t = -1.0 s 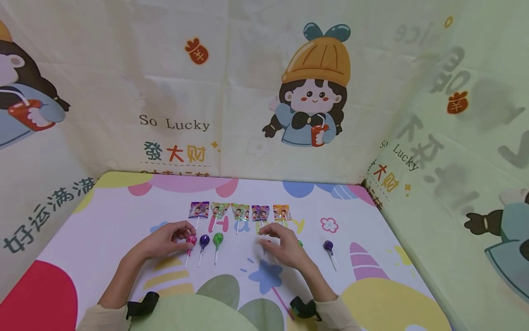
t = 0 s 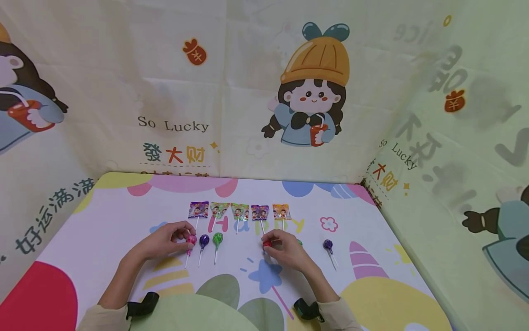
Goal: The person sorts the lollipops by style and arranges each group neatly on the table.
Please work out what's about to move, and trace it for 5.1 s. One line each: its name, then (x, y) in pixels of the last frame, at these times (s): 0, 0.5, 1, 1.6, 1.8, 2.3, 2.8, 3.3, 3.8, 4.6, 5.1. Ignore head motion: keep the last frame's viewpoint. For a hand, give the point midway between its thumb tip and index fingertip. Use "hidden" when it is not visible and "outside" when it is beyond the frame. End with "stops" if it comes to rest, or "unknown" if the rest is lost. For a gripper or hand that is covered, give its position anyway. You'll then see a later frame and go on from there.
red round lollipop: (267, 246) (267, 246) (267, 246) (262, 245) (259, 244) (252, 244) (243, 243) (237, 242) (233, 241) stops
right hand: (262, 248) (262, 248) (262, 247) (256, 245) (253, 245) (246, 245) (236, 244) (231, 242) stops

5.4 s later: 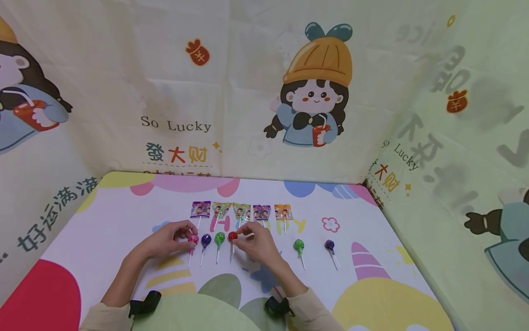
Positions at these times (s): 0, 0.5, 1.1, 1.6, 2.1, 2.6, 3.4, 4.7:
right hand: (233, 241) (243, 242) (251, 242) (255, 242) (265, 243) (273, 242) (290, 241) (296, 246)

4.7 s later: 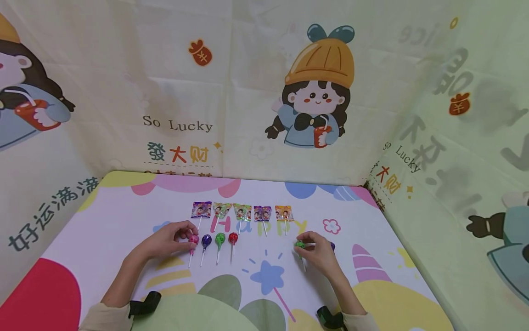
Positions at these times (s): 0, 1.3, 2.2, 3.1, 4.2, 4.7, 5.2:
green round lollipop: (300, 246) (299, 246) (287, 243) (271, 241) (252, 241) (247, 239) (246, 239)
right hand: (296, 247) (296, 248) (284, 243) (266, 241) (247, 241) (242, 239) (240, 240)

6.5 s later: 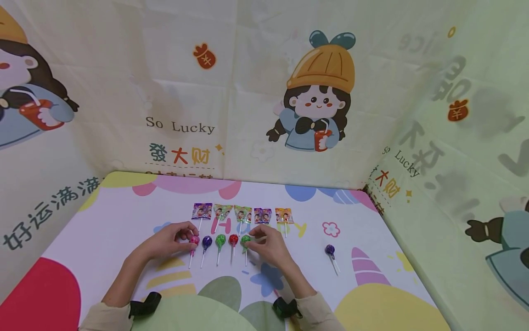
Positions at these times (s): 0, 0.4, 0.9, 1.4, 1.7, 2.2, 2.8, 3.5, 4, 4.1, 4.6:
right hand: (245, 242) (250, 243) (256, 243) (264, 244) (268, 244) (275, 244) (281, 244) (292, 244) (301, 242) (303, 242) (315, 240)

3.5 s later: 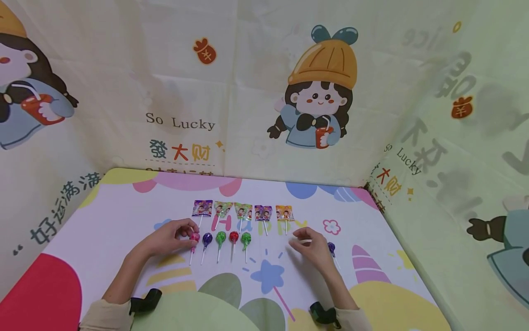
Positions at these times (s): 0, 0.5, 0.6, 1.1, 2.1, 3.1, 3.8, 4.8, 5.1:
purple round lollipop: (332, 248) (332, 248) (332, 248) (332, 248) (332, 248) (331, 247) (331, 247) (318, 242) (313, 241)
right hand: (292, 241) (302, 240) (304, 240) (315, 238) (331, 242) (329, 249) (328, 248) (315, 243) (311, 242)

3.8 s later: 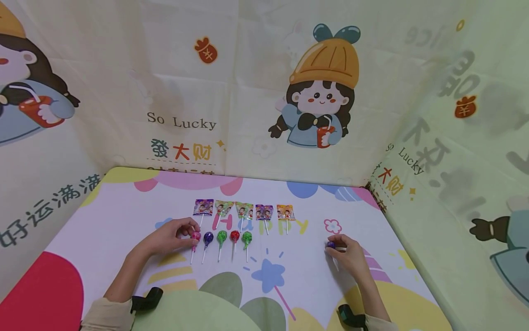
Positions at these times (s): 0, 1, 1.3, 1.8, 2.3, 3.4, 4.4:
purple round lollipop: (331, 247) (319, 241) (314, 241) (307, 240) (300, 239) (281, 236) (264, 239)
right hand: (329, 248) (316, 242) (312, 241) (304, 240) (297, 239) (277, 236) (259, 239)

